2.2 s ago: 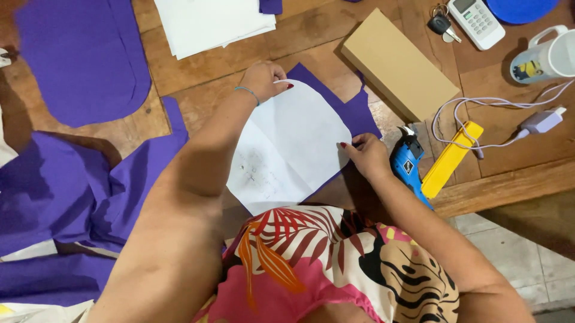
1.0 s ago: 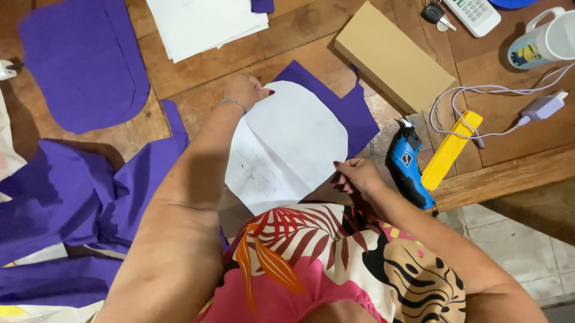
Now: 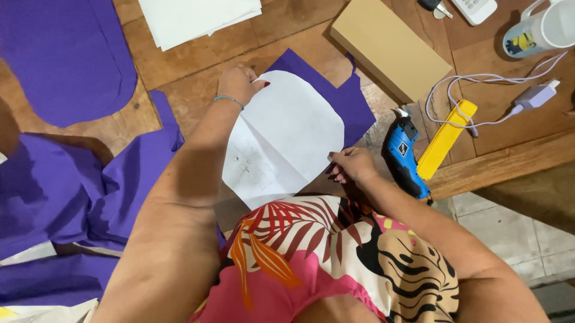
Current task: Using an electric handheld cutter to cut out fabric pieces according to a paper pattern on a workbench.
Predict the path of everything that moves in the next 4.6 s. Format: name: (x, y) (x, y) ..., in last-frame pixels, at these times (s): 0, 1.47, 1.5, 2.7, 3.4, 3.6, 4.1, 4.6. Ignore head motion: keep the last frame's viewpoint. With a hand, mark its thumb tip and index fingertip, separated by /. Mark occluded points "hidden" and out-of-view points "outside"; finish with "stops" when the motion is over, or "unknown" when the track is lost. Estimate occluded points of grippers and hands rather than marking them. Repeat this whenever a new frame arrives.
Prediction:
white paper pattern: (279, 139) (282, 156) (282, 157) (277, 158) stops
blue electric cutter: (402, 152) (402, 152) (402, 152) (385, 182) (360, 186) (358, 185) (356, 189) (357, 204)
left hand: (264, 84)/(257, 84) (311, 136)/(299, 97) (310, 136)/(299, 97) (303, 139)/(292, 98) stops
right hand: (333, 156)/(335, 161) (337, 160)/(338, 169) (337, 160)/(338, 168) (379, 212)/(396, 198) (351, 196)/(355, 197) (342, 194)/(347, 200) (348, 199)/(347, 199) (355, 215)/(346, 212)

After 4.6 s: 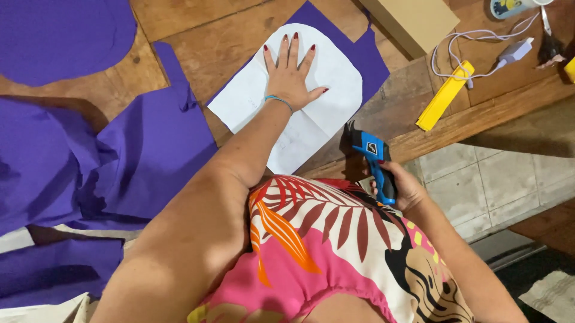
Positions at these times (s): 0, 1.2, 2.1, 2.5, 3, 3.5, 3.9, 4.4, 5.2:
blue electric cutter: (374, 156) (377, 137) (374, 129) (377, 123) (380, 109) (382, 98) (381, 87) (373, 74) (364, 60)
right hand: (379, 163)/(366, 163) (372, 149)/(373, 150) (367, 136)/(372, 143) (371, 128)/(376, 135) (377, 121)/(383, 124) (382, 114)/(388, 111) (384, 104)/(391, 99) (380, 91)/(384, 83) (372, 77)/(375, 70)

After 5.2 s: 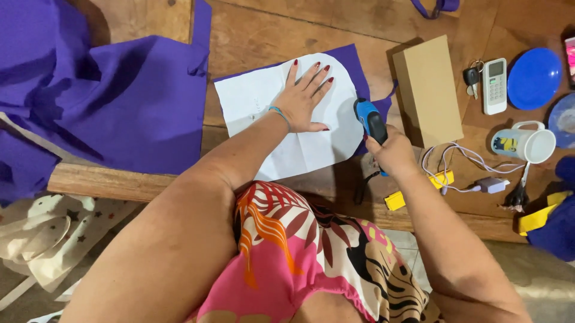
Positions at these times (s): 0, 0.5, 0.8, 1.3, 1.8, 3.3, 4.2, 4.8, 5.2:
white paper pattern: (295, 135) (295, 135) (295, 135) (295, 135) (295, 135) (295, 135) (295, 135) (300, 134) (295, 148)
blue electric cutter: (372, 122) (369, 107) (368, 98) (365, 83) (357, 72) (412, 127) stops
small purple fabric piece: (359, 83) (359, 83) (359, 83) (359, 83) (359, 83) (359, 83) (359, 83) (274, 68) (257, 77)
purple fabric offcut: hidden hidden hidden hidden hidden (376, 113) (364, 85) hidden hidden
brown cardboard box: (429, 92) (429, 92) (429, 92) (429, 92) (429, 92) (452, 77) (459, 75) stops
left hand: (329, 129)/(333, 81) (328, 129)/(332, 80) (327, 128)/(332, 80) (327, 129)/(329, 82) (325, 128)/(327, 80) (329, 127)/(332, 78) (330, 127)/(335, 78) (329, 128)/(335, 79) (325, 132)/(338, 105)
right hand: (370, 140)/(376, 135) (368, 122)/(377, 119) (364, 119)/(379, 110) (363, 104)/(382, 87) (363, 92)/(376, 67) (396, 143)/(431, 125) (353, 74)/(349, 67) (347, 96)/(353, 89) (344, 118)/(353, 118)

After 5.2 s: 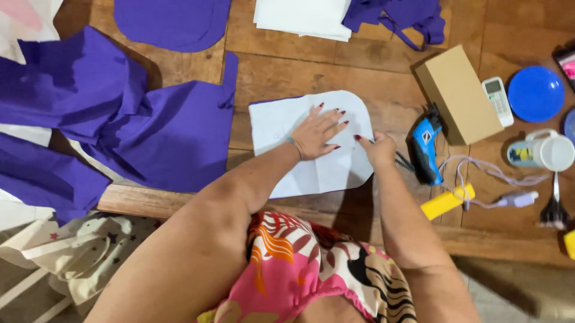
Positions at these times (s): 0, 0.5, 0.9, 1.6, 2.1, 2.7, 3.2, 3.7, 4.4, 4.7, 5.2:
white paper pattern: (313, 162) (304, 151) (304, 151) (310, 144) (308, 146) (308, 146) (308, 146) (308, 146) (308, 146) (308, 148) (329, 144)
small purple fabric piece: (277, 100) (359, 125) (359, 125) (361, 116) (356, 109) (356, 109) (356, 109) (356, 109) (356, 109) (356, 109) (270, 123)
left hand: (339, 146)/(348, 122) (235, 196)/(242, 182) (246, 182)/(247, 168) (277, 184)/(268, 175) (263, 191)/(255, 176) (295, 144)/(290, 120) (292, 145)/(289, 118) (292, 146)/(289, 117) (291, 144)/(290, 117) (292, 144)/(291, 119) (268, 159)/(258, 142)
right hand: (357, 137)/(366, 137) (310, 209)/(312, 209) (344, 194)/(349, 192) (353, 206)/(357, 195) (351, 184)/(348, 175) (326, 128)/(323, 120) (320, 123)/(320, 121) (377, 115)/(386, 110) (348, 111)/(356, 99) (341, 126)/(351, 120) (371, 163)/(374, 155)

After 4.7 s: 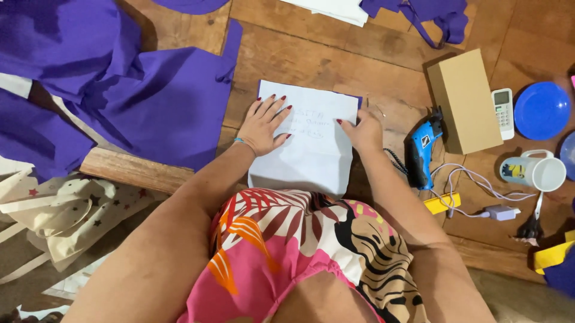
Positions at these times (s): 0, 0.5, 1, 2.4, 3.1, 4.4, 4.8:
white paper pattern: (304, 139) (326, 139) (408, 146) (443, 145) stops
small purple fabric piece: (359, 105) (269, 108) (302, 136) (300, 134) (209, 39) outside outside
left hand: (289, 134)/(291, 108) (261, 146)/(253, 127) (267, 155)/(251, 146) (261, 178)/(260, 168) outside outside (183, 196)/(184, 184)
right hand: (341, 122)/(351, 118) (365, 166)/(369, 158) (453, 170)/(465, 166) (342, 180)/(351, 172) (229, 7)/(235, 5) (227, 31)/(227, 24) (301, 170)/(300, 168)

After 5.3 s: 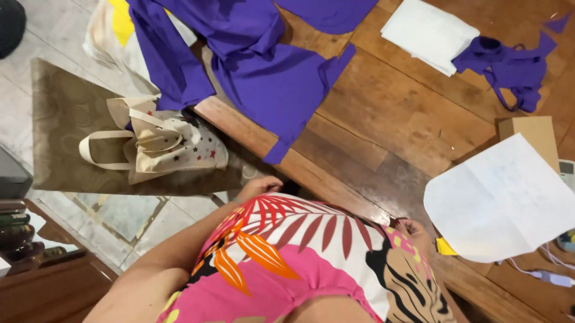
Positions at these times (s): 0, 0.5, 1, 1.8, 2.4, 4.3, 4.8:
large purple fabric sheet: (247, 54) (247, 54) (247, 54) (247, 54) (247, 54) (343, 124) hidden
narrow purple fabric strip: (341, 60) (341, 60) (341, 73) (307, 152) (462, 117) hidden hidden
left hand: (278, 188)/(282, 183) (322, 107)/(315, 96) (330, 96)/(325, 97) (326, 155)/(316, 160) (289, 164)/(291, 154) (266, 72)/(265, 82) unknown
right hand: (395, 225)/(396, 224) (401, 211)/(398, 228) (404, 211)/(401, 228) (363, 197)/(363, 181) (452, 115)/(466, 109) unknown

